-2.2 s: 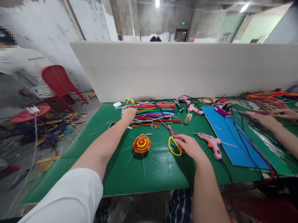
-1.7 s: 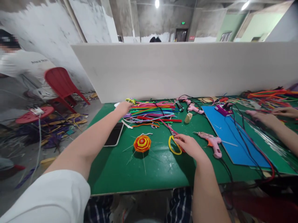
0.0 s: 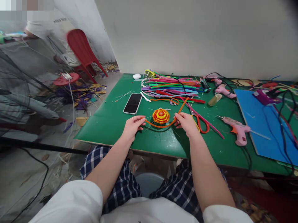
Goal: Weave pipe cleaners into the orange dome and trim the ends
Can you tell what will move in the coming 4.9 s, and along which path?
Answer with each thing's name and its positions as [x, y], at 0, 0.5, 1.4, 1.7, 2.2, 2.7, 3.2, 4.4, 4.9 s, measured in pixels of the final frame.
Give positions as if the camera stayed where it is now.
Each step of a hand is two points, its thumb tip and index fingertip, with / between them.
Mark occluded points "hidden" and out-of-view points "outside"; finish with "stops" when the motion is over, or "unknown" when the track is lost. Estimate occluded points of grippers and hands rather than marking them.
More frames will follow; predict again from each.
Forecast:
orange, red and yellow woven dome with wire spokes: [161, 116] [161, 116] [161, 118] [161, 116] [160, 118] [156, 121] [155, 120] [157, 117] [157, 116]
orange pipe cleaner: [168, 126] [168, 122] [167, 113] [169, 105] [169, 107] [163, 110] [163, 109] stops
left hand: [146, 119]/[145, 117] [150, 113]/[149, 105] [155, 111]/[157, 105] [154, 107]/[159, 98] [154, 106]/[159, 98] [150, 110]/[158, 102] [147, 110]/[156, 102] [151, 107]/[149, 93] [152, 106]/[152, 103]
right hand: [175, 113]/[175, 118] [172, 111]/[170, 115] [166, 110]/[164, 113] [170, 108]/[169, 110] [169, 109]/[169, 113] [164, 113]/[164, 117] [163, 111]/[162, 115] [164, 109]/[163, 109] [165, 108]/[163, 108]

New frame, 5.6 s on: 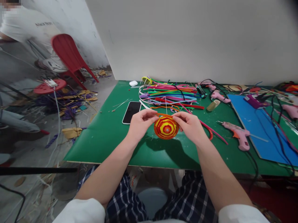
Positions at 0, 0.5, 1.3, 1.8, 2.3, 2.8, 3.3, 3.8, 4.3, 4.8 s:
orange, red and yellow woven dome with wire spokes: [166, 127] [166, 127] [164, 117] [169, 117] [175, 111] [163, 119] [159, 115] [162, 116] [162, 116] [160, 116]
orange pipe cleaner: [173, 118] [172, 116] [192, 126] [187, 135] [191, 127] [184, 130] [183, 133] [183, 134] [183, 135] [190, 133]
left hand: [159, 118]/[157, 113] [158, 117]/[156, 113] [156, 120]/[156, 106] [157, 125]/[163, 127] [135, 119]/[137, 113] [162, 121]/[161, 113] [159, 118]/[156, 110] [159, 120]/[160, 113] [151, 117]/[159, 118] [154, 115]/[158, 112]
right hand: [174, 117]/[171, 119] [174, 116]/[172, 118] [191, 107]/[191, 107] [182, 111]/[180, 116] [182, 110]/[187, 110] [173, 117]/[173, 113] [172, 119]/[173, 121] [170, 121]/[175, 125] [171, 120]/[175, 125] [182, 119]/[177, 124]

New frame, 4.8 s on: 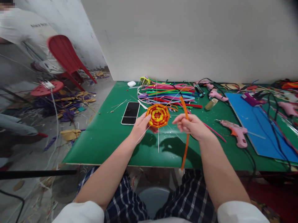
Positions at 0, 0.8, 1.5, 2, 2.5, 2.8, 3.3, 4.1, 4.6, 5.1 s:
orange, red and yellow woven dome with wire spokes: [158, 116] [166, 133] [166, 147] [166, 151] [166, 152] [167, 143] [166, 145] [167, 132] [165, 135] [163, 139]
orange pipe cleaner: [188, 132] [200, 130] [181, 129] [178, 133] [168, 139] [169, 131] [167, 133] [173, 120] [171, 120] [168, 125]
left hand: [153, 115]/[157, 112] [162, 131]/[167, 128] [164, 144]/[172, 140] [164, 147]/[170, 145] [164, 148]/[170, 148] [161, 132]/[167, 135] [163, 137]/[165, 137] [157, 126]/[165, 116] [163, 128]/[168, 125] [164, 130]/[167, 131]
right hand: [180, 118]/[175, 124] [183, 119]/[179, 118] [178, 130]/[172, 131] [177, 136]/[171, 137] [169, 141]/[165, 140] [170, 132]/[169, 133] [167, 133]/[167, 134] [171, 121]/[172, 123] [170, 123]/[166, 119] [170, 126]/[166, 123]

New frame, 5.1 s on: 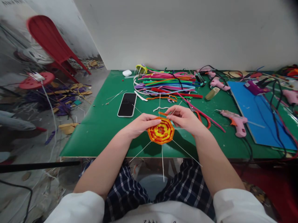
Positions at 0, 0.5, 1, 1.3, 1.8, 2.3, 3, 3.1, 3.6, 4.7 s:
orange pipe cleaner: [166, 116] [162, 118] [164, 117] [182, 127] [184, 127] [167, 116] [167, 116] [167, 116] [166, 116] [165, 119]
left hand: [162, 121]/[165, 123] [161, 122]/[164, 122] [160, 119]/[160, 116] [161, 119]/[160, 116] [161, 119]/[158, 116] [161, 118]/[157, 115] [159, 115]/[157, 115] [159, 115]/[157, 116] [158, 113]/[158, 114] [159, 119]/[159, 118]
right hand: [168, 117]/[164, 114] [166, 120]/[162, 118] [167, 118]/[164, 117] [168, 118]/[163, 116] [169, 116]/[167, 118] [168, 119]/[165, 118] [168, 118]/[166, 118] [168, 118]/[166, 118] [168, 119]/[166, 119] [168, 121]/[166, 122]

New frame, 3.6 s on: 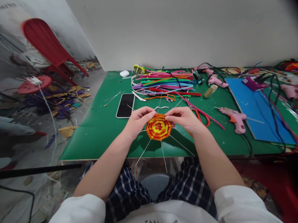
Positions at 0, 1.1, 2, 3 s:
orange, red and yellow woven dome with wire spokes: [159, 127] [158, 131] [159, 132] [158, 134]
orange pipe cleaner: [164, 116] [163, 118] [193, 139] [194, 139]
left hand: [156, 113]/[156, 114] [157, 119]/[157, 118] [157, 122]/[161, 119] [159, 123]/[162, 122]

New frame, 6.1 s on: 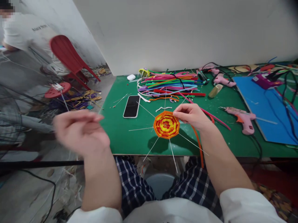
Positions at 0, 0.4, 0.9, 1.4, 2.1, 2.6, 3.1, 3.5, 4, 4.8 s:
orange, red and yellow woven dome with wire spokes: [166, 125] [163, 129] [162, 129] [161, 129] [159, 127] [159, 129] [161, 134] [161, 135] [159, 136] [156, 122]
orange pipe cleaner: [197, 133] [191, 132] [191, 132] [192, 133] [168, 120] [166, 121] [214, 123] [216, 114] [198, 100] [170, 116]
left hand: [107, 118]/[122, 117] [165, 124]/[168, 125] [164, 119]/[166, 124] [162, 119]/[164, 125] [161, 119]/[163, 124] [162, 122]/[161, 129] [165, 127]/[162, 134] [165, 127]/[162, 135] [161, 125]/[164, 132] [154, 111]/[159, 116]
right hand: [174, 114]/[175, 116] [168, 117]/[169, 119] [168, 118]/[168, 120] [168, 119]/[167, 119] [172, 121]/[172, 124] [169, 120]/[169, 123] [174, 119]/[171, 119] [175, 116]/[172, 118] [169, 118]/[170, 120] [168, 118]/[170, 120]

